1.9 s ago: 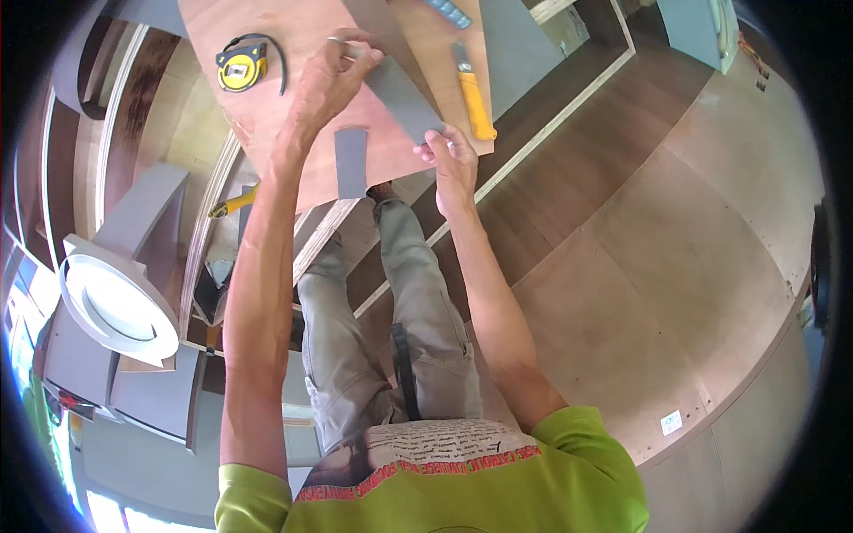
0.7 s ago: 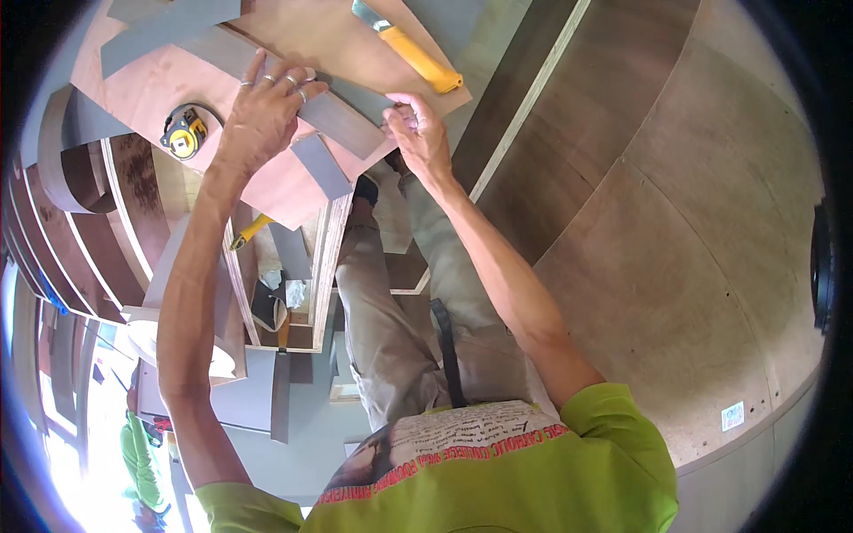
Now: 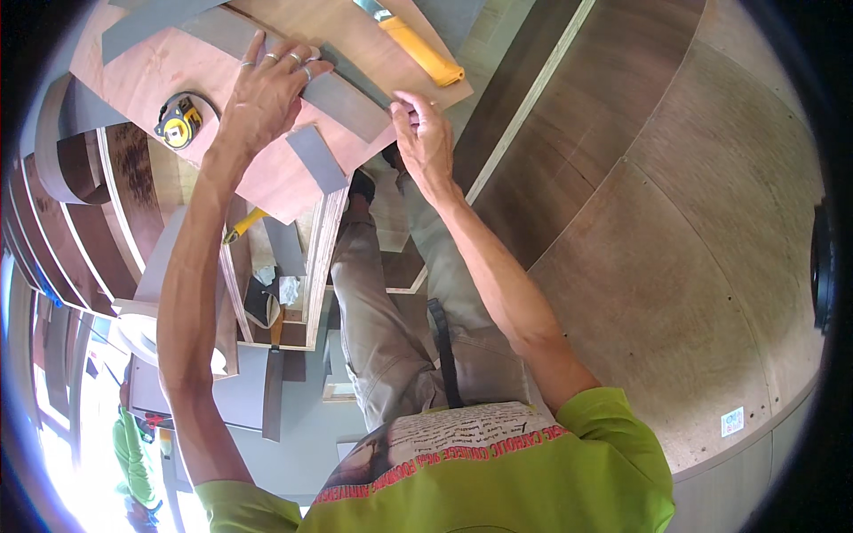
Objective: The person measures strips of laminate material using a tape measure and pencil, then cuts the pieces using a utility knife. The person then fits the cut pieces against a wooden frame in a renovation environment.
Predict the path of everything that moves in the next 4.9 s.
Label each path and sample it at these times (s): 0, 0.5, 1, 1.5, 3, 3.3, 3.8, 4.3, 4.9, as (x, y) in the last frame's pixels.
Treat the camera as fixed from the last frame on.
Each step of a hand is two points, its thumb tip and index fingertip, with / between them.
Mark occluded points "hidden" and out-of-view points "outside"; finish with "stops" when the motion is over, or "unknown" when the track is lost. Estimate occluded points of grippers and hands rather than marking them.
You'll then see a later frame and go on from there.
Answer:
grey rectangular laminate piece: (356, 79) (354, 78) (352, 80) (347, 80) (364, 73) (362, 79) (321, 111) (348, 92) (348, 96)
left hand: (287, 94)/(328, 60) (284, 97)/(324, 66) (280, 103)/(319, 72) (287, 112)/(312, 80) (348, 239)/(338, 217) (326, 236)/(313, 216) (339, 203)/(329, 184) (374, 111)/(346, 71) (361, 95)/(335, 45)
right hand: (393, 108)/(400, 99) (355, 157)/(387, 112) (364, 148)/(392, 110) (370, 117)/(393, 91) (387, 105)/(403, 75) (391, 111)/(408, 82) (445, 83)/(457, 54) unknown

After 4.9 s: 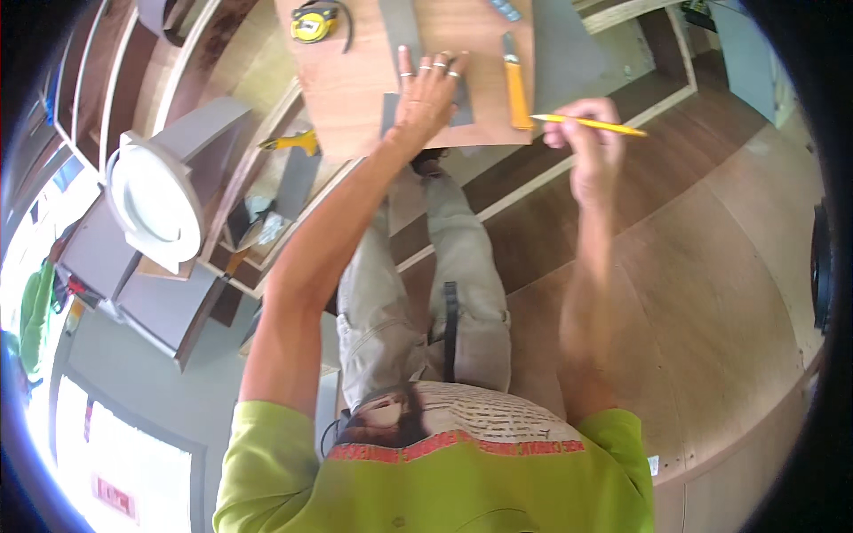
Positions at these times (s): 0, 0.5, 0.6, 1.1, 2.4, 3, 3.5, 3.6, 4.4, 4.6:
grey rectangular laminate piece: (458, 96) (481, 130) (482, 128) (142, 485) outside hidden hidden hidden hidden hidden
yellow pencil: (589, 124) (544, 154) (550, 162) outside outside outside outside outside hidden hidden
left hand: (453, 100)/(465, 55) (444, 92)/(428, 53) (440, 111)/(423, 71) (162, 419)/(211, 387) outside outside unknown
right hand: (569, 118)/(569, 114) (507, 142)/(513, 125) (501, 148)/(510, 126) outside/(356, 524) outside outside outside outside unknown

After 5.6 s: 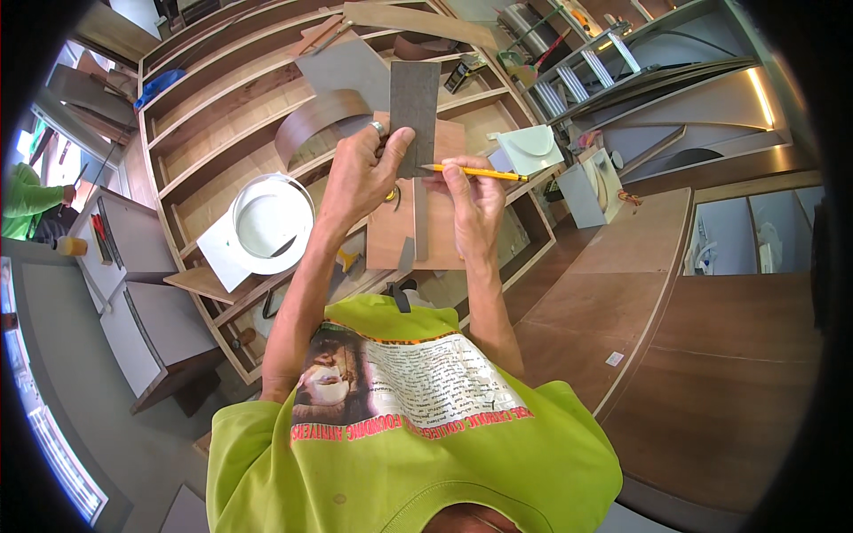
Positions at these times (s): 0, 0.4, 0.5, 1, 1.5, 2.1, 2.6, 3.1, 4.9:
grey rectangular laminate piece: (413, 117) (406, 117) (403, 127) (395, 103) (404, 118) (411, 122) (412, 123) (412, 118) (448, 237)
yellow pencil: (475, 172) (480, 183) (479, 180) (507, 174) (494, 172) (501, 179) (502, 185) (502, 176) hidden
left hand: (409, 131)/(400, 145) (402, 127)/(391, 143) (399, 140)/(395, 148) (412, 112)/(410, 102) (422, 129)/(423, 118) (432, 138)/(433, 127) (433, 138)/(435, 127) (434, 136)/(434, 125) (446, 254)/(442, 253)
right hand: (450, 167)/(447, 162) (453, 183)/(445, 182) (459, 176)/(452, 174) (488, 155)/(494, 149) (473, 152)/(479, 143) (479, 157)/(485, 150) (477, 162)/(482, 159) (482, 154)/(485, 149) unknown

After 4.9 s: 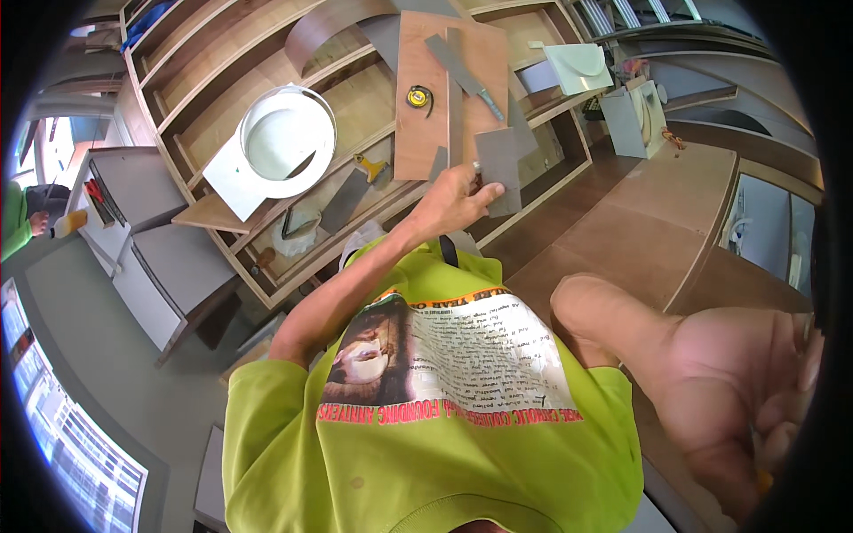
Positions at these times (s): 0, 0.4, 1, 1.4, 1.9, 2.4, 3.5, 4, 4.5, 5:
grey rectangular laminate piece: (498, 171) (423, 156) (425, 147) (425, 161) (478, 148) (531, 193) (601, 153) (601, 94) (567, 110) (541, 134)
left hand: (497, 191)/(490, 186) (426, 172)/(425, 168) (433, 160)/(433, 155) (439, 178)/(441, 164) (481, 177)/(486, 160) (529, 214)/(535, 195) (617, 174)/(611, 163) (582, 156)/(570, 152) (567, 147)/(561, 155) (553, 158)/(545, 159)

